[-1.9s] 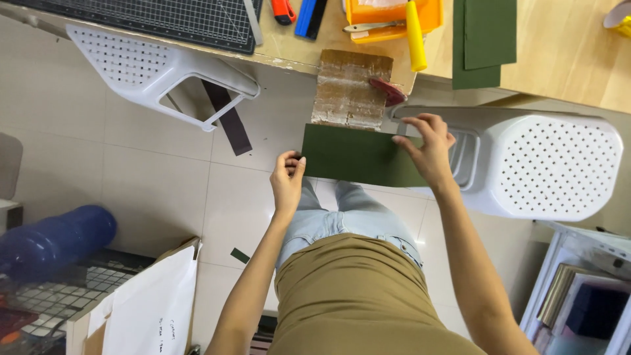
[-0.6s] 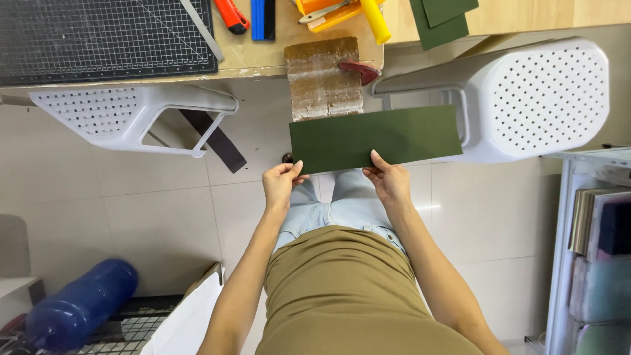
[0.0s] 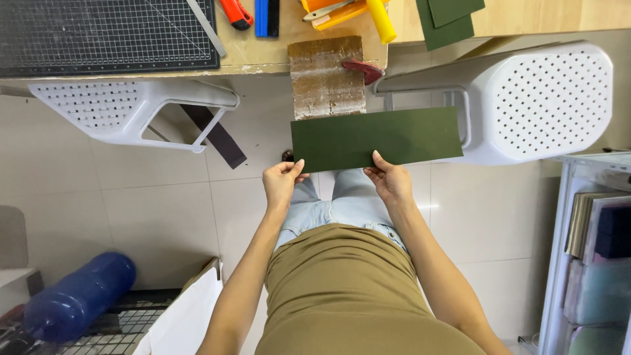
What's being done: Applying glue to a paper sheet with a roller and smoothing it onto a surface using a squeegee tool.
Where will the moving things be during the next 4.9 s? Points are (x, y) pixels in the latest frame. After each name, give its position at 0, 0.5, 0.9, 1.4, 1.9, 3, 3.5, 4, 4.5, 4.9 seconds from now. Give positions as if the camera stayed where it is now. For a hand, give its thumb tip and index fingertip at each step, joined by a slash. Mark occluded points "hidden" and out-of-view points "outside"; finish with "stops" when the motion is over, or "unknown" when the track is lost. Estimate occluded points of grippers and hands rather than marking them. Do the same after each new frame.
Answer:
blue and black squeegee: (267, 17) (267, 17) (267, 17) (267, 17) (267, 17) (267, 17) outside (361, 145) (363, 128) (306, 138)
left hand: (304, 161)/(304, 166) (297, 156)/(275, 149) (343, 162)/(341, 127) (342, 168)/(341, 129) (290, 158)/(286, 160) (306, 156)/(295, 158) (302, 154)/(300, 145) (307, 158)/(310, 139) stops
right hand: (374, 155)/(376, 160) (392, 156)/(392, 169) (342, 162)/(342, 130) (344, 171)/(341, 134) (423, 176)/(399, 175) (373, 152)/(359, 182) (262, 16)/outside (358, 146)/(382, 124) (348, 134)/(360, 119) (318, 149)/(319, 135)

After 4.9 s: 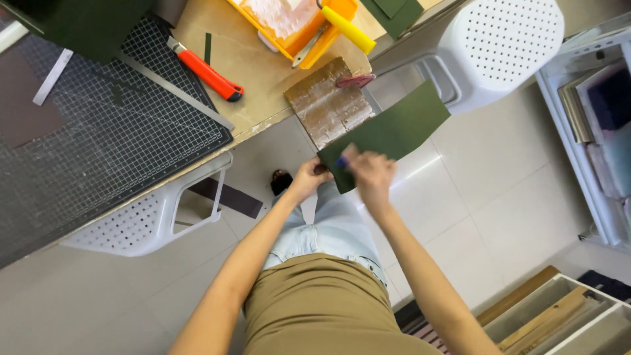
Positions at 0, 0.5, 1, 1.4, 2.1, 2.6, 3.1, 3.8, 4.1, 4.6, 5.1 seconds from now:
blue and black squeegee: (342, 162) (326, 162) (361, 135) (336, 156) (394, 131) (345, 172) (342, 182) (339, 176) (341, 179) (343, 177) (387, 165)
right hand: (356, 166)/(353, 154) (337, 164)/(325, 162) (359, 136)/(353, 126) (335, 153)/(335, 147) (383, 139)/(402, 121) (358, 173)/(367, 155) (352, 179)/(359, 167) (347, 174)/(336, 168) (348, 177)/(337, 171) (353, 174)/(345, 166) (377, 171)/(389, 156)

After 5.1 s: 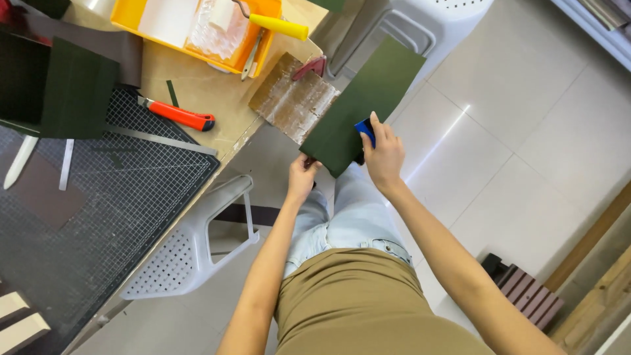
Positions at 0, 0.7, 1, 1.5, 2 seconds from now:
blue and black squeegee: (365, 131) (322, 154) (315, 151) (364, 96) (347, 127)
right hand: (357, 141)/(361, 122) (334, 151)/(330, 138) (328, 152)/(323, 140) (362, 109)/(366, 89) (356, 135)/(354, 116)

